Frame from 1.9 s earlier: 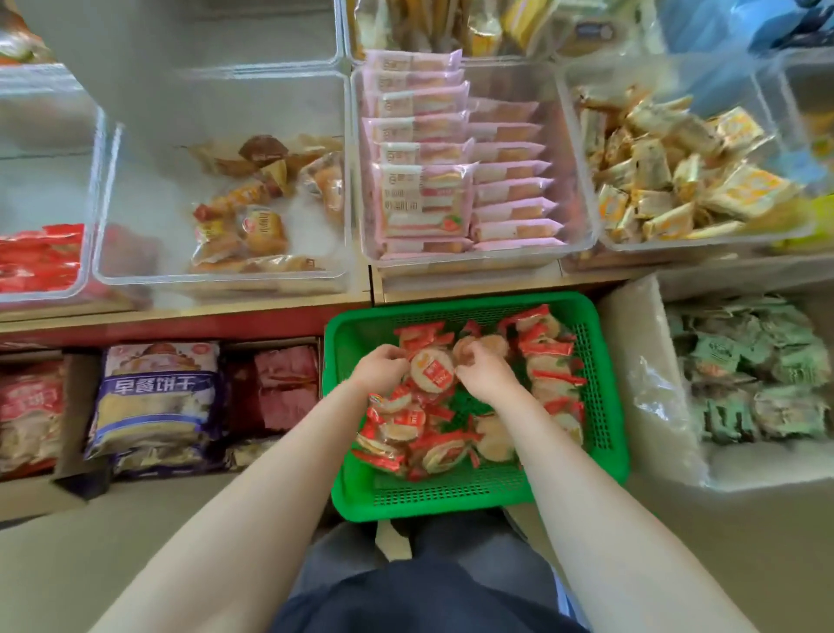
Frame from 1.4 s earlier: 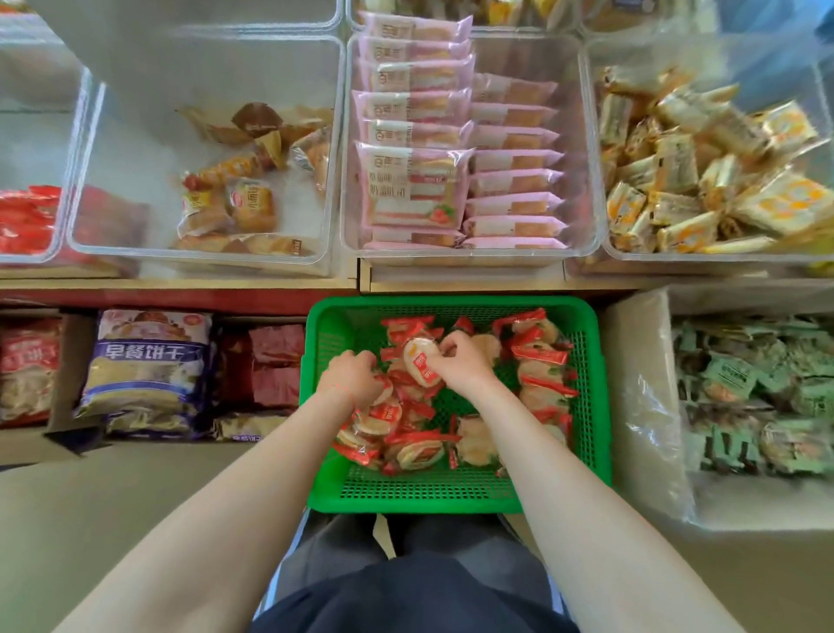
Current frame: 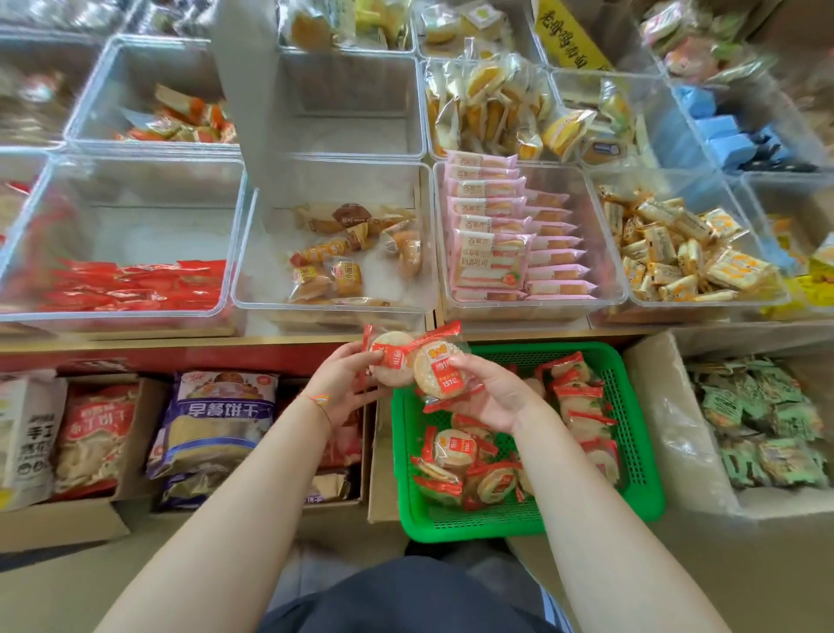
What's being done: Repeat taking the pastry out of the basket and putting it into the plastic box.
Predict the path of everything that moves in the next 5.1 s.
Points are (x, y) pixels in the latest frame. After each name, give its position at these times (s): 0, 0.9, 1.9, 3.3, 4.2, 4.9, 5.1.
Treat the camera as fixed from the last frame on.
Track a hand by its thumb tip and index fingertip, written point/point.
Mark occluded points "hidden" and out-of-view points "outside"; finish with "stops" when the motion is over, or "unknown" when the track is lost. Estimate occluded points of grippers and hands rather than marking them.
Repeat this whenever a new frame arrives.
round pastry in red-edged wrapper: (439, 369) (97, 305) (125, 219) (100, 250) stops
round pastry in red-edged wrapper: (392, 356) (43, 294) (93, 243) hidden (92, 265) stops
left hand: (382, 355)/(381, 347) (49, 296)/(45, 285) (61, 236)/(89, 240) (29, 237)/(72, 219) (331, 320)/(339, 332) (453, 457)/(446, 429) (438, 450)/(425, 414)
right hand: (444, 362)/(432, 364) (89, 315)/(136, 280) (137, 228)/(142, 218) (90, 243)/(105, 223) (387, 341)/(377, 351) (483, 482)/(481, 454) (496, 453)/(491, 455)

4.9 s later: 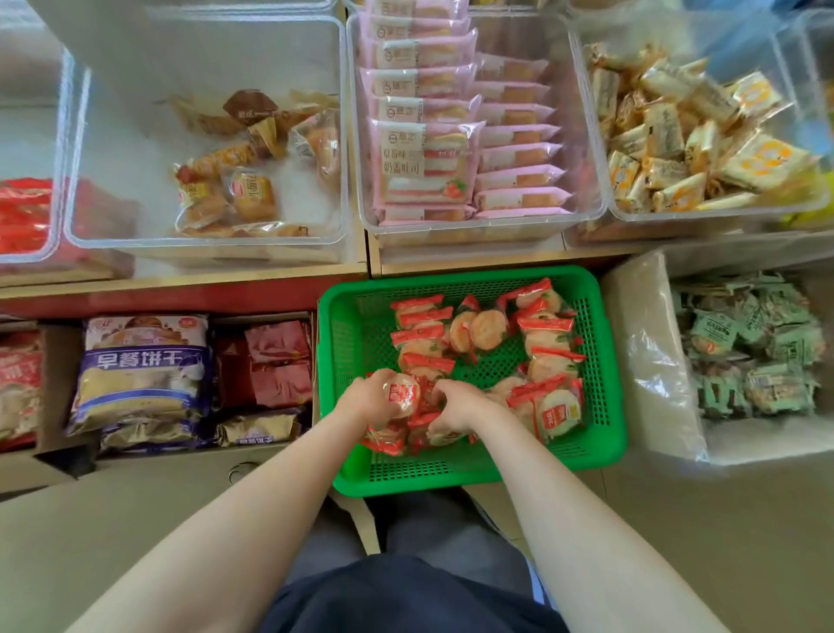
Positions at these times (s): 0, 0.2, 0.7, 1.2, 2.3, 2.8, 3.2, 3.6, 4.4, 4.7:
round pastry in red-edged wrapper: (403, 394) (409, 388) (454, 371) (445, 379) (386, 341) (120, 328) outside outside outside outside
round pastry in red-edged wrapper: hidden hidden (412, 388) (415, 368) (322, 328) (55, 351) outside outside outside outside
left hand: (395, 405)/(391, 372) (378, 398)/(367, 357) (403, 370)/(396, 386) (419, 350)/(412, 359) (297, 341)/(304, 317) (19, 330)/(60, 335) outside outside outside outside
right hand: (427, 431)/(431, 398) (443, 399)/(438, 401) (472, 343)/(470, 345) (471, 358)/(467, 361) (386, 305)/(371, 316) (100, 314)/(110, 302) outside outside outside outside

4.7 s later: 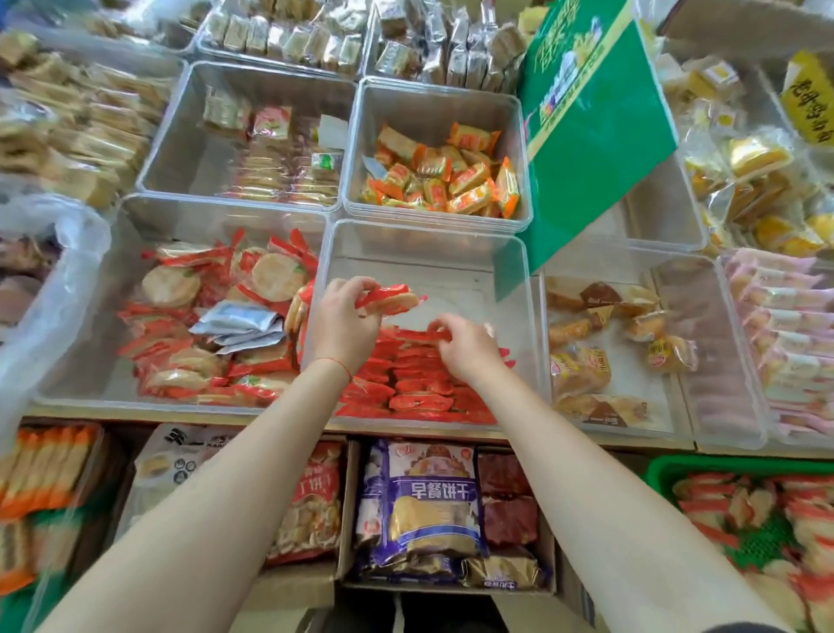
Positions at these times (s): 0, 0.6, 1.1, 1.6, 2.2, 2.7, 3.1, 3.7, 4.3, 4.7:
round pastry in red-edged wrapper: (388, 301) (434, 312) (415, 337) (430, 335) (430, 335) hidden hidden hidden hidden hidden
round pastry in red-edged wrapper: hidden hidden hidden hidden hidden (720, 539) (716, 558) (768, 516) (753, 527) (654, 512)
round pastry in red-edged wrapper: hidden hidden hidden hidden hidden (723, 569) (709, 589) (750, 552) (721, 522) (610, 496)
left hand: (375, 308)/(376, 292) (391, 317)/(389, 307) (391, 328)/(387, 327) (405, 323)/(409, 315) (656, 481)/(655, 497) (711, 523)/(702, 523) (706, 571)/(682, 549) (781, 535)/(714, 491) (738, 487)/(738, 501) (635, 496)/(640, 492)
right hand: (447, 339)/(430, 327) (449, 320)/(437, 305) (406, 313)/(401, 334) (448, 318)/(440, 312) (703, 452)/(690, 454) (731, 537)/(726, 527) (725, 575)/(728, 569) (780, 506)/(762, 504) (808, 506)/(772, 507) (659, 494)/(641, 491)

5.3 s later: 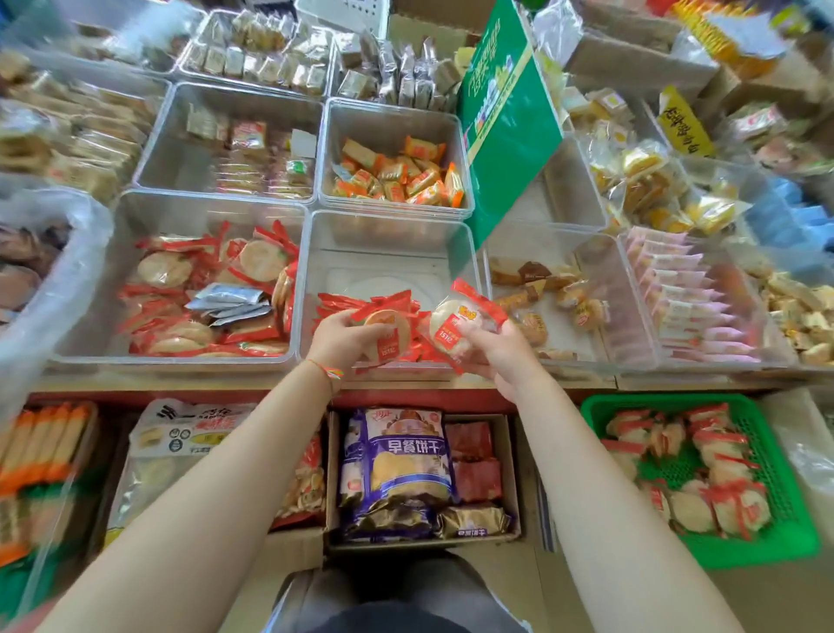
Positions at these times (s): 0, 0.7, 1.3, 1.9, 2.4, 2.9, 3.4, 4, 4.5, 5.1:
round pastry in red-edged wrapper: (459, 325) (425, 293) (434, 313) (437, 314) (437, 314) (437, 314) (437, 314) hidden hidden hidden
round pastry in red-edged wrapper: (386, 333) (384, 279) (396, 277) (424, 279) (419, 309) (431, 305) (431, 305) hidden hidden hidden
round pastry in red-edged wrapper: hidden hidden hidden hidden hidden hidden hidden (644, 435) (626, 442) (630, 436)
left hand: (398, 331)/(382, 328) (399, 281)/(389, 277) (391, 277)/(396, 267) (407, 280)/(395, 251) (410, 305)/(400, 300) (416, 303)/(411, 314) (508, 394)/(506, 405) (641, 429)/(640, 434) (632, 435)/(632, 439) (632, 439)/(613, 431)
right hand: (456, 323)/(467, 313) (448, 280)/(432, 279) (452, 298)/(441, 306) (445, 267)/(433, 263) (444, 297)/(437, 300) (450, 305)/(445, 305) (548, 392)/(541, 405) (653, 432)/(653, 413) (639, 439)/(637, 428) (649, 419)/(644, 426)

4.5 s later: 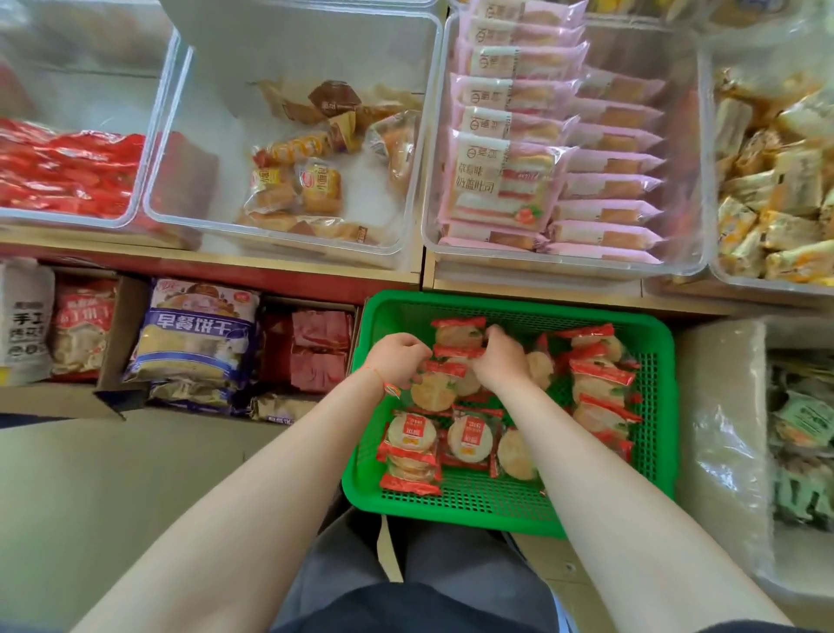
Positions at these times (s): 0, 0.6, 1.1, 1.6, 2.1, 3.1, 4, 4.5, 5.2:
round pastry in red-edged wrapper: (459, 359) (437, 351) (439, 364) (424, 378) (431, 376) (352, 335) outside outside (45, 118)
round pastry in red-edged wrapper: (459, 334) (462, 346) (464, 355) (430, 343) (422, 343) (385, 332) outside outside (15, 71)
left hand: (424, 349)/(430, 355) (431, 355)/(423, 341) (418, 354)/(410, 337) (409, 374)/(405, 359) (421, 372)/(404, 352) (359, 312)/(362, 312) outside outside outside
right hand: (471, 358)/(484, 343) (462, 332)/(456, 341) (466, 364)/(484, 337) (448, 362)/(449, 360) (442, 334)/(443, 343) (389, 297)/(386, 309) outside (8, 69)/(12, 48) (52, 103)/(73, 103)

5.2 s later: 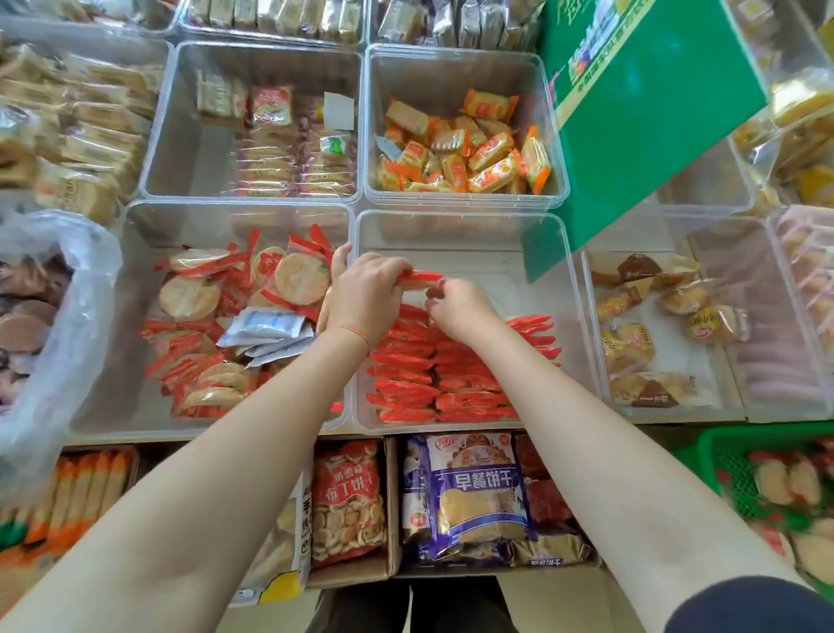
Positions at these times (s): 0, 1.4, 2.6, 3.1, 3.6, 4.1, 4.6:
round pastry in red-edged wrapper: (416, 279) (411, 304) stops
round pastry in red-edged wrapper: hidden hidden hidden (811, 482) (812, 484) (762, 488) (773, 492)
round pastry in red-edged wrapper: (786, 483) (786, 483) (786, 483) (786, 483) (786, 483) (779, 488) (811, 477)
left hand: (395, 280)/(404, 272) (391, 264)/(398, 254) (812, 486)/(806, 486) (779, 495)/(760, 496) (799, 486)/(755, 478) (754, 492)/(724, 482) (759, 478)/(745, 472)
right hand: (429, 299)/(429, 293) (423, 282)/(415, 278) (826, 460)/(812, 454) (795, 498)/(791, 452) (827, 464)/(813, 478) (777, 487)/(789, 468) (796, 480)/(784, 468)

